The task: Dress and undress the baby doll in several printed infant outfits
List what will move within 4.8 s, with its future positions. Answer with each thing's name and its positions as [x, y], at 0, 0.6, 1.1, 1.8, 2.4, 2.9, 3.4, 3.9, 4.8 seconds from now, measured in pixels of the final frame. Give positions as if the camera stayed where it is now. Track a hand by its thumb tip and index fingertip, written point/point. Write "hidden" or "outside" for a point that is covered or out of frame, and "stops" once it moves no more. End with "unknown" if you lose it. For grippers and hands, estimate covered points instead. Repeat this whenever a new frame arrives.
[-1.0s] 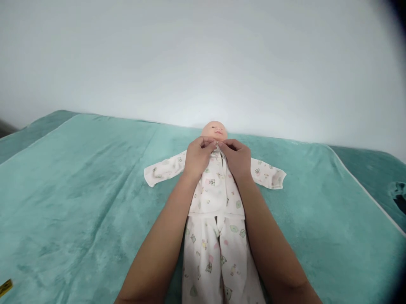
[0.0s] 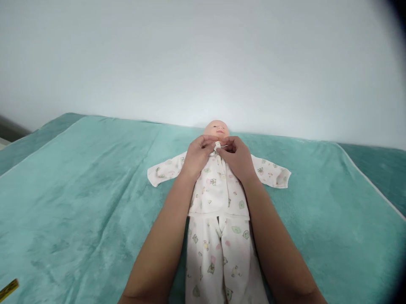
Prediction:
left hand: [217, 145]/[217, 140] [218, 147]/[216, 142] [219, 149]/[219, 142] [219, 159]/[223, 155] [220, 156]/[222, 157] [220, 157]/[222, 154] [222, 158]/[224, 154] [219, 159]/[221, 150] [214, 156]/[224, 143]
right hand: [220, 149]/[222, 143] [222, 148]/[224, 144] [222, 147]/[224, 145] [230, 164]/[228, 165] [230, 157]/[228, 160] [228, 159]/[227, 160] [225, 163]/[224, 159] [224, 165]/[225, 158] [224, 163]/[224, 156]

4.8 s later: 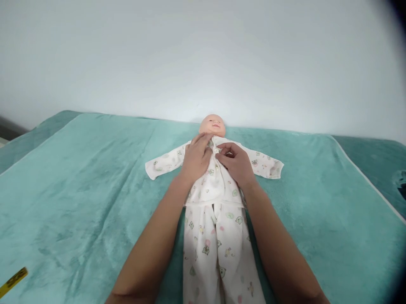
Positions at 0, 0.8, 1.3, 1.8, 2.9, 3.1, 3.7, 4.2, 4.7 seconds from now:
left hand: [208, 149]/[218, 136] [208, 148]/[216, 139] [208, 147]/[215, 137] [216, 175]/[218, 173] [215, 171]/[213, 175] [216, 171]/[213, 177] [216, 171]/[215, 176] [213, 172]/[215, 176] [212, 170]/[218, 171]
right hand: [217, 155]/[217, 149] [217, 149]/[215, 142] [225, 145]/[224, 140] [219, 182]/[222, 176] [220, 167]/[222, 179] [219, 169]/[222, 181] [216, 177]/[221, 173] [217, 175]/[218, 171] [217, 173]/[221, 169]

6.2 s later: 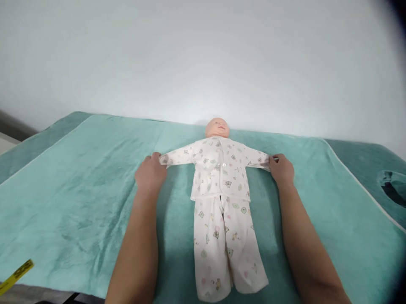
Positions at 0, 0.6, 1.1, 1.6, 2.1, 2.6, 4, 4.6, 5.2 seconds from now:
white printed baby pants: [226, 245] [226, 245] [226, 245] [226, 245] [226, 245] [226, 245] [226, 245] [226, 249] [234, 257]
left hand: [162, 165]/[160, 157] [157, 154]/[152, 148] [144, 154]/[137, 151] unknown
right hand: [270, 157]/[272, 158] [275, 155]/[276, 152] [282, 156]/[289, 147] [266, 154]/[264, 147] [233, 164]/[228, 152] [226, 170]/[217, 163] [234, 208]/[234, 190] [237, 237]/[234, 224] [267, 303]/outside

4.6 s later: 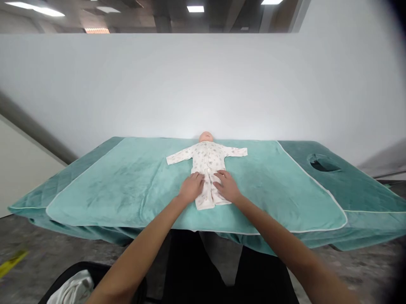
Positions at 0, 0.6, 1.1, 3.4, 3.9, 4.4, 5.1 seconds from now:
crumpled white outfit with teal prints: [72, 289] [72, 289] [72, 289] hidden hidden [256, 154] [254, 165]
left hand: [205, 183]/[204, 182] [204, 202]/[210, 196] [209, 205]/[214, 207] unknown
right hand: [216, 185]/[214, 179] [227, 200]/[224, 200] [223, 204]/[220, 206] [237, 169]/[237, 169] [234, 178]/[223, 166] [254, 155]/[262, 146] [230, 170]/[229, 169]

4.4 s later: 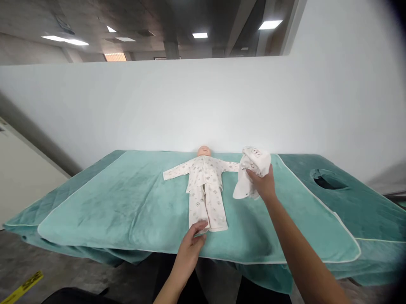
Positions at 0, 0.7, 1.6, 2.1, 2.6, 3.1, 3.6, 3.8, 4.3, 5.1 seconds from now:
left hand: [206, 233]/[207, 222] [190, 180]/[193, 178] [200, 158]/[206, 155] [201, 163]/[205, 162] [201, 166]/[207, 163] [201, 166]/[206, 162] [203, 170]/[206, 171] [205, 171]/[207, 171] [203, 169]/[207, 167] [204, 169]/[207, 168]
right hand: [249, 173]/[258, 164] [225, 190]/[224, 188] [206, 157]/[206, 160] [204, 161]/[209, 164] [209, 166]/[211, 169] [210, 162]/[211, 165] [209, 173]/[211, 175] [211, 173]/[214, 175] [209, 167]/[210, 170] [209, 165]/[209, 168]

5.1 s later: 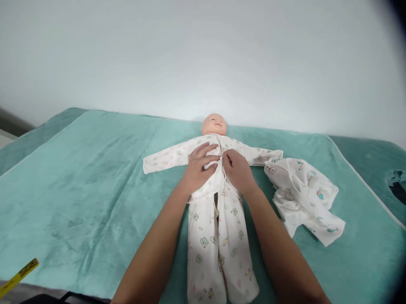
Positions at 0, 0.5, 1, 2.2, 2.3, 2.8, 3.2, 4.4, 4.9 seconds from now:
baby doll: [214, 126] [214, 126] [214, 126] [214, 126] [214, 126] [212, 128] [216, 128] [235, 124] [225, 129]
white printed baby shirt: [216, 164] [215, 164] [216, 163] [213, 161] [214, 160] [202, 162] [190, 166] [197, 171] [189, 174]
left hand: [216, 163]/[222, 161] [217, 164]/[219, 164] [215, 162]/[220, 158] [158, 157]/[159, 144] [174, 155]/[177, 142] [175, 149]/[177, 146] [173, 148]/[176, 144] [170, 163]/[177, 154] [174, 151]/[174, 151]
right hand: [225, 156]/[224, 162] [224, 158]/[222, 165] [221, 161]/[219, 164] [283, 165]/[284, 163] [274, 165]/[276, 159] [188, 152]/[189, 150] [186, 153]/[181, 147] [210, 140]/[203, 135] [194, 150]/[190, 144]

